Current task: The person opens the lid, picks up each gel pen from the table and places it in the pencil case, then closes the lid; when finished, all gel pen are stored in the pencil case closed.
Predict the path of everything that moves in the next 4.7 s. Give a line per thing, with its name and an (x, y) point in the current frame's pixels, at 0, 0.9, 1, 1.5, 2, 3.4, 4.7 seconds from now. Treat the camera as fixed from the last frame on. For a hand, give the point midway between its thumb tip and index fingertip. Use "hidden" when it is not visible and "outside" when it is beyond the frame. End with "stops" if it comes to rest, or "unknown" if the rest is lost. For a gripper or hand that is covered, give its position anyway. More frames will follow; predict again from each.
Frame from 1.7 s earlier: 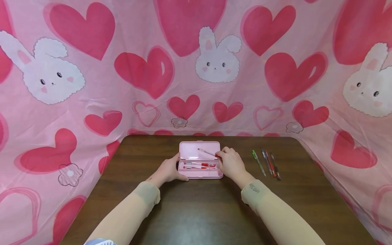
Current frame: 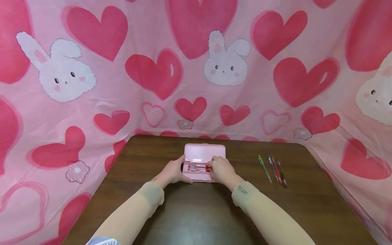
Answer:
right hand: (207, 170) (213, 169) (215, 168) (236, 162) (257, 163) (286, 182) (282, 173)

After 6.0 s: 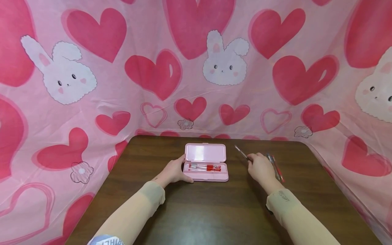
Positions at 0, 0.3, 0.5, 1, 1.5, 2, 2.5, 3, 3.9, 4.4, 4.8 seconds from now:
black gel pen: (246, 156) (236, 156) (227, 157) (214, 161) (205, 163) (204, 166) (204, 167) stops
right hand: (249, 161) (240, 160) (232, 161) (219, 164) (211, 167) (208, 169) (208, 169) (219, 163) (259, 159) (278, 165) (283, 170)

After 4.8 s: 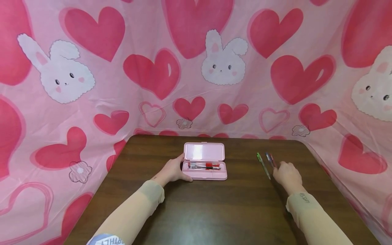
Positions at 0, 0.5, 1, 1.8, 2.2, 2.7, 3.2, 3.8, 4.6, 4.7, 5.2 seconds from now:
red gel pen: (274, 162) (275, 166) (273, 166) (257, 156) (248, 153) (232, 153) (217, 158) (205, 162) stops
right hand: (281, 168) (281, 173) (279, 172) (262, 162) (252, 159) (236, 158) (221, 162) (212, 166) (207, 166) (206, 167) (212, 163)

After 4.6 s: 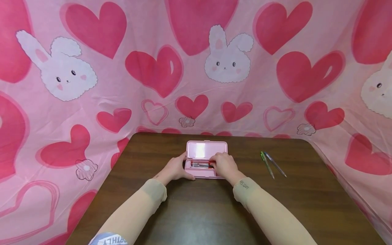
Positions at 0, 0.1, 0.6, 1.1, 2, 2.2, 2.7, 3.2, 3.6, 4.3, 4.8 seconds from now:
blue gel pen: (276, 165) (276, 165) (276, 165) (276, 165) (276, 165) (276, 165) (268, 159) (269, 161) (270, 159) (252, 154) (240, 154)
right hand: (210, 165) (209, 165) (215, 162) (233, 155) (269, 154) (271, 156) (273, 160) (274, 161) (273, 160) (254, 153) (240, 153)

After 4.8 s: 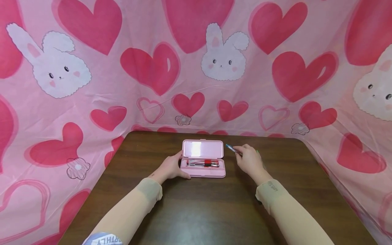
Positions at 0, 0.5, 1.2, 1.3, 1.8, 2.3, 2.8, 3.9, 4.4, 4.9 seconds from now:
blue gel pen: (237, 152) (221, 155) (202, 160) (200, 162) (197, 163) (198, 163) stops
right hand: (235, 151) (219, 156) (200, 163) (199, 164) (196, 165) (198, 164) (210, 157) (255, 151) (260, 156) (262, 159)

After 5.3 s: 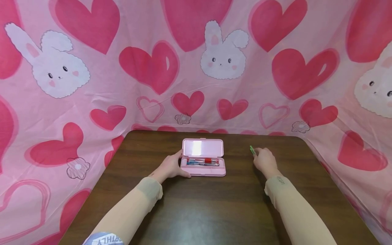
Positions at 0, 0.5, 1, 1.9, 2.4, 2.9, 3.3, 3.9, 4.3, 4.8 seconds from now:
green gel pen: (255, 154) (243, 151) (231, 150) (213, 155) (205, 160) (199, 161) stops
right hand: (256, 154) (242, 150) (230, 150) (211, 158) (202, 162) (196, 163) (195, 164) (199, 155) (214, 139) (216, 138)

